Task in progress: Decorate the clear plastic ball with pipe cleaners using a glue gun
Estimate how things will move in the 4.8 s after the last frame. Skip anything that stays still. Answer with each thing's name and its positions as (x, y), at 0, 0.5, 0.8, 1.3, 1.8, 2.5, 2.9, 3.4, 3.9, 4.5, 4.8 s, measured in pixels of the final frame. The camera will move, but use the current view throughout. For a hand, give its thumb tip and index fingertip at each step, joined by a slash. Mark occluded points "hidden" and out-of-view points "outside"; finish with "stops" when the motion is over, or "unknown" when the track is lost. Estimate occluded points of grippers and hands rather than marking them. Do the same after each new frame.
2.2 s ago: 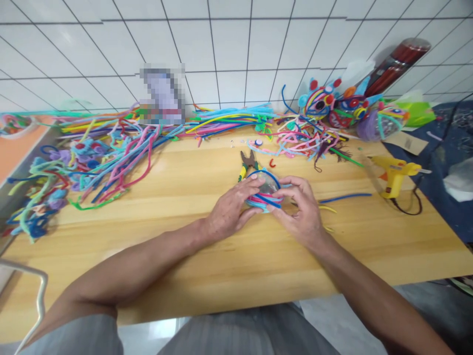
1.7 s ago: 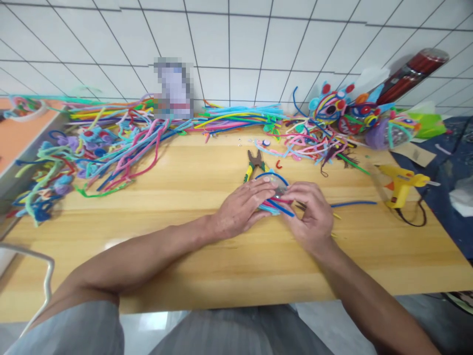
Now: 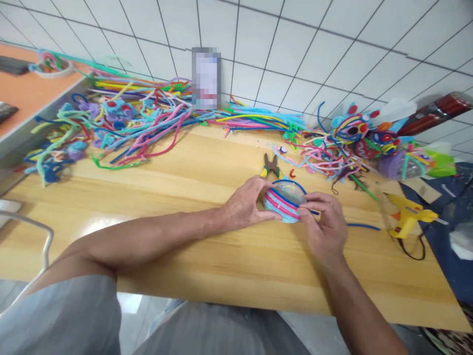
clear plastic ball with blue ears and pipe cleaner stripes: (285, 200) (285, 201) (284, 200) (288, 200) (287, 202) (287, 204) (287, 205) (288, 204) (289, 206) (288, 209) (290, 211)
dark blue pipe cleaner: (285, 200) (285, 199) (284, 199) (292, 204) (293, 201) (288, 199) (286, 201) (287, 205) (289, 208) (288, 212) (289, 214)
left hand: (282, 223)/(274, 190) (282, 222)/(275, 191) (281, 219)/(274, 191) (294, 210)/(312, 177) (293, 206)/(296, 188) (292, 211)/(291, 192) (290, 214)/(291, 193) (292, 217)/(299, 193) (292, 218)/(299, 195) (296, 221)/(301, 199) (294, 224)/(302, 201)
right hand: (299, 207)/(300, 207) (300, 206)/(300, 206) (297, 211)/(299, 206) (296, 209)/(294, 207) (304, 204)/(304, 206) (302, 207)/(303, 207) (297, 212)/(299, 209) (297, 213)/(302, 206) (301, 218)/(304, 217) (301, 221)/(303, 224) (303, 223)/(305, 227)

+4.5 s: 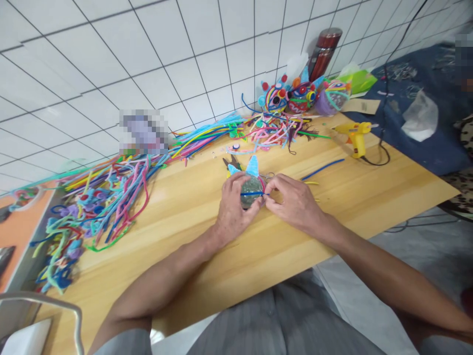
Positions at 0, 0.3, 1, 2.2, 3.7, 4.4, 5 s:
clear plastic ball with blue ears and pipe cleaner stripes: (251, 192) (253, 192) (255, 194) (241, 181) (213, 139) (241, 135) (245, 139)
dark blue pipe cleaner: (252, 194) (254, 195) (255, 197) (239, 184) (210, 144) (242, 141) (245, 146)
needle-nose pliers with thin yellow handles: (310, 184) (310, 184) (310, 184) (310, 184) (336, 181) (297, 152) (285, 156)
left hand: (262, 197)/(252, 179) (263, 200)/(254, 180) (262, 201)/(255, 181) (250, 188)/(235, 163) (227, 147)/(198, 116) (260, 143)/(231, 103) (261, 149)/(238, 109)
right hand: (268, 194)/(268, 196) (270, 195)/(270, 198) (271, 197)/(269, 202) (345, 184)/(343, 188) (348, 174)/(322, 186) (292, 165)/(295, 128) (277, 161)/(277, 125)

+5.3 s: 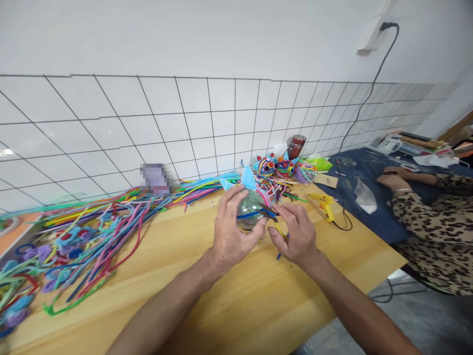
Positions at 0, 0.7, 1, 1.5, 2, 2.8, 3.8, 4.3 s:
clear plastic ball with blue ears and pipe cleaner stripes: (251, 209) (250, 210) (249, 206) (247, 207) (254, 211) (257, 215) stops
dark blue pipe cleaner: (251, 214) (250, 214) (249, 208) (248, 206) (255, 213) (258, 218) stops
needle-nose pliers with thin yellow handles: (275, 219) (274, 219) (278, 214) (301, 225) hidden hidden hidden hidden
left hand: (261, 217)/(250, 193) (261, 216)/(250, 194) (257, 212)/(247, 192) (254, 211)/(247, 192) (262, 219)/(258, 199) (264, 222)/(261, 202) stops
right hand: (271, 225)/(272, 203) (272, 220)/(269, 213) (276, 223)/(273, 205) (301, 230)/(301, 226) (270, 220)/(267, 220) (273, 219)/(270, 221) (273, 214)/(276, 218) (275, 221)/(273, 224)

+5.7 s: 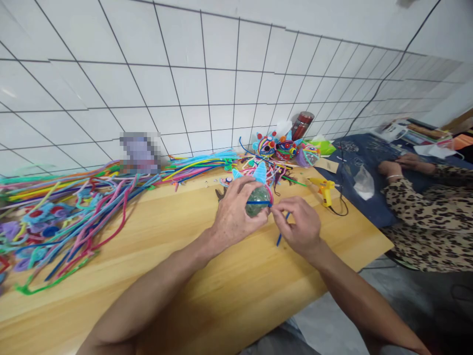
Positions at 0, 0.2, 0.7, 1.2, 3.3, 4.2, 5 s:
clear plastic ball with blue ears and pipe cleaner stripes: (258, 200) (259, 201) (260, 202) (255, 198) (270, 197) (272, 195) (293, 191)
dark blue pipe cleaner: (259, 203) (259, 203) (260, 205) (255, 200) (273, 190) (273, 191) (302, 187)
left hand: (263, 206)/(263, 186) (264, 207)/(265, 187) (263, 210)/(266, 188) (260, 203)/(260, 185) (244, 198)/(242, 181) (228, 184)/(236, 184) (217, 185)/(216, 186)
right hand: (274, 207)/(274, 210) (275, 202)/(274, 206) (276, 196)/(278, 203) (277, 210)/(284, 219) (284, 192)/(273, 189) (287, 193)/(282, 190) (301, 184)/(292, 172)

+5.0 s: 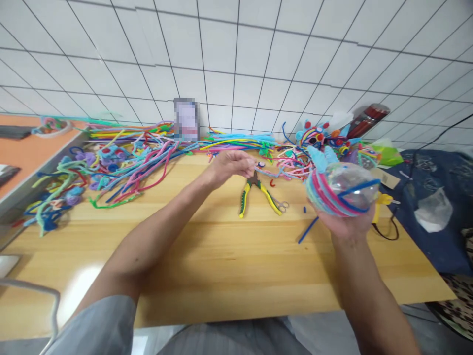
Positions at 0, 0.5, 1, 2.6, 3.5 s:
clear plastic ball with blue ears and pipe cleaner stripes: (343, 189) (343, 193) (324, 191) (322, 193) (303, 197)
dark blue pipe cleaner: (358, 187) (359, 192) (329, 187) (330, 191) (304, 204)
right hand: (360, 183)/(348, 168) (367, 183)/(339, 170) (354, 189)/(344, 176) (344, 187)/(331, 182) (326, 207)/(323, 188)

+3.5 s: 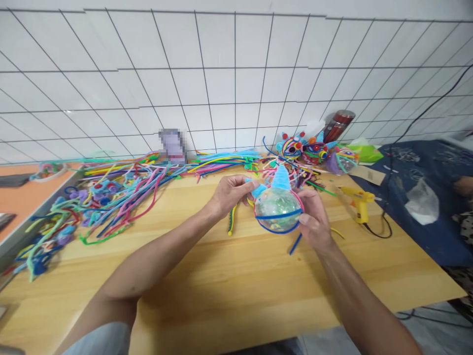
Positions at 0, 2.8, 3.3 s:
clear plastic ball with blue ears and pipe cleaner stripes: (278, 208) (227, 188) (214, 204)
dark blue pipe cleaner: (279, 215) (224, 188) (211, 206)
left hand: (265, 183)/(253, 192) (233, 204)/(214, 175) (221, 217)/(206, 190)
right hand: (299, 215)/(297, 197) (359, 236)/(344, 246) (353, 202)/(364, 209)

